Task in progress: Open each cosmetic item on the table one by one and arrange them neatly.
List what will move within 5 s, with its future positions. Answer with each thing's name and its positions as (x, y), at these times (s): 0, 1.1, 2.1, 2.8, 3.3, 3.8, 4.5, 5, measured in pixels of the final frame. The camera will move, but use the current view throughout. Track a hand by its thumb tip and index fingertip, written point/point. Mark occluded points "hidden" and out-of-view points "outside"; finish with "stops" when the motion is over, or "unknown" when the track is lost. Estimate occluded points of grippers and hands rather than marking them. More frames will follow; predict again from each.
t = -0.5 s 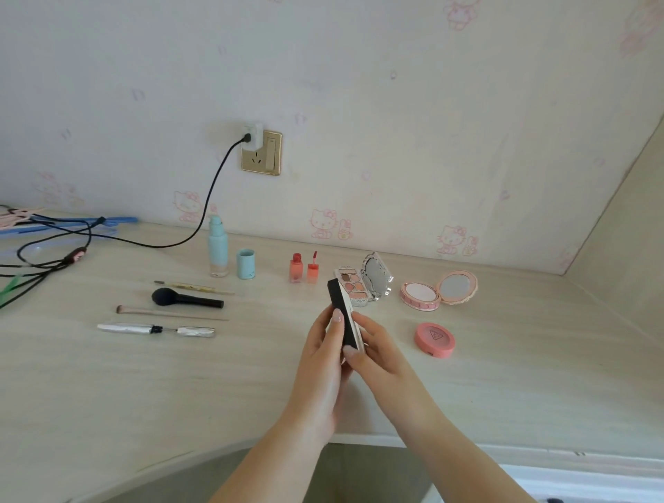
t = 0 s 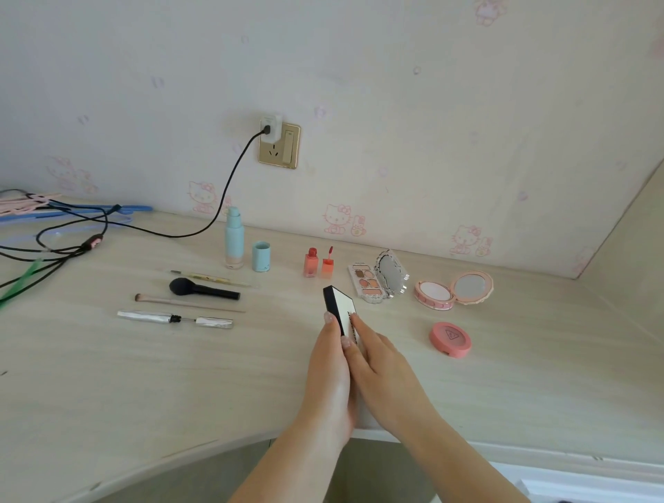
black square contour palette: (341, 311) (358, 322) (355, 329) stops
round pink blush compact: (450, 339) (450, 339) (450, 339) (450, 339) (462, 335) (474, 310) (481, 326) (486, 334)
left hand: (338, 308)/(371, 313) (316, 292)/(321, 293) (318, 298)/(323, 295) (453, 339)/(441, 301) (468, 349)/(452, 323) (457, 298)/(474, 305) (469, 305)/(485, 324) (462, 316)/(493, 348)
right hand: (343, 334)/(349, 303) (391, 323)/(377, 316) (405, 329)/(390, 334) (496, 321)/(490, 298) (476, 346)/(460, 322) (487, 320)/(476, 297) (481, 322)/(464, 325) (501, 310)/(481, 293)

